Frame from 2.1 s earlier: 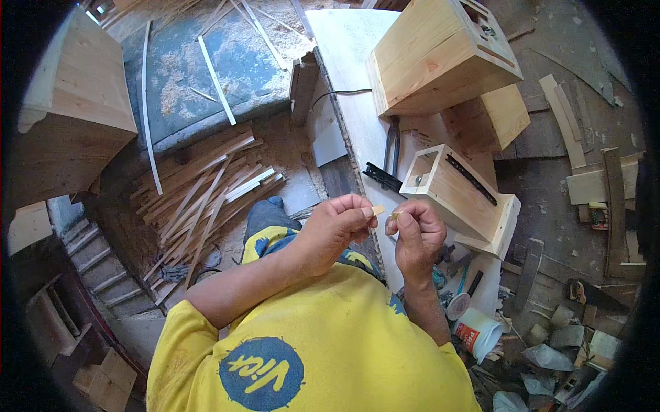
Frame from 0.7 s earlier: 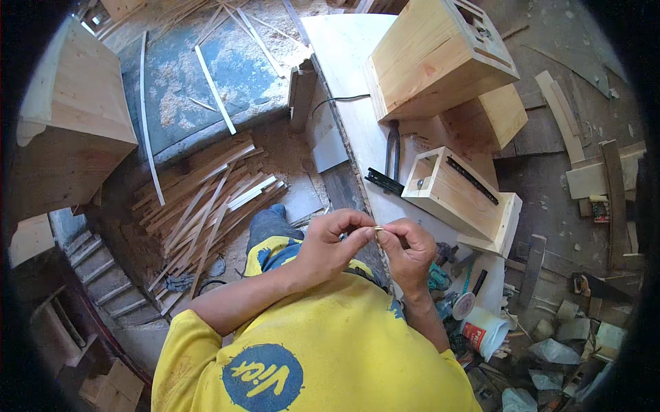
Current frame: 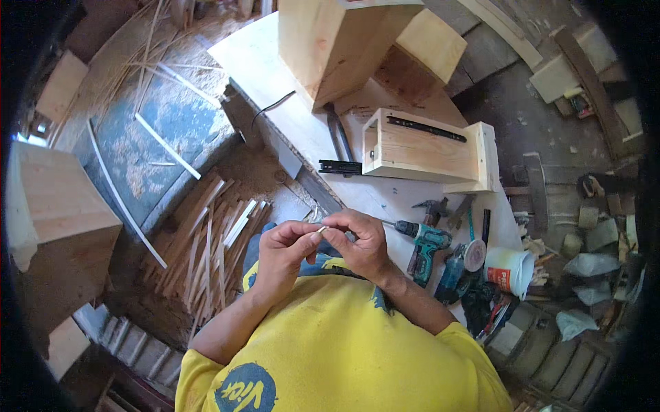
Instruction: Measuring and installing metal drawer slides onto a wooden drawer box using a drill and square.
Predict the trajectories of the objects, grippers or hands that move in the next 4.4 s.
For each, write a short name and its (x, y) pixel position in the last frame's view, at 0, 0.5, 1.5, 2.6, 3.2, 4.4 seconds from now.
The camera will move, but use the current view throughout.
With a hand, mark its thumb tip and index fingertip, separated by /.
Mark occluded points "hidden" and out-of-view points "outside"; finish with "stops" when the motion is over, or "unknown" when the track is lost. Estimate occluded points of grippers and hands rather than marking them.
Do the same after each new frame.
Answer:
small pale wood piece: (323, 229) (348, 241) (231, 277) (156, 131) (92, 41) hidden
left hand: (316, 234)/(319, 229) (346, 241)/(346, 241) (223, 274)/(224, 269) (155, 135)/(156, 131) (91, 40)/(95, 44) unknown
right hand: (325, 232)/(329, 224) (352, 245)/(354, 243) (324, 134)/(326, 138) (158, 127)/(161, 128) (94, 34)/(95, 38) outside

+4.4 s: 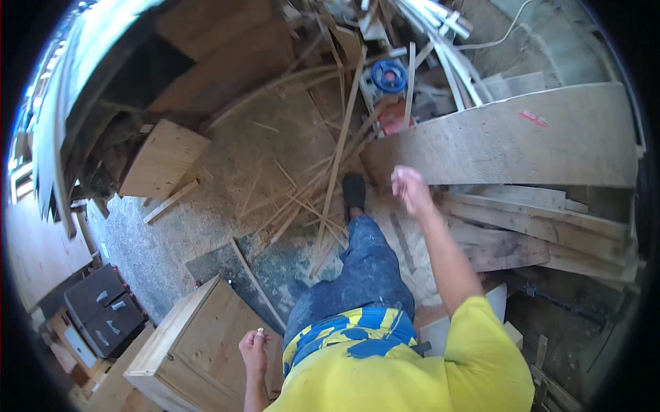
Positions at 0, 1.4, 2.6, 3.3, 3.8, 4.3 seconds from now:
small pale wood piece: (260, 332) (261, 215) hidden hidden hidden hidden
long thin curved wood strip: hidden hidden (478, 79) (464, 63) (453, 46) (425, 54)
left hand: (262, 332)/(268, 336) (261, 213)/(269, 222) outside outside outside outside
right hand: (401, 174)/(396, 170) (395, 67)/(391, 64) (473, 80)/(476, 80) (463, 69)/(463, 66) (452, 51)/(452, 53) (426, 62)/(421, 64)

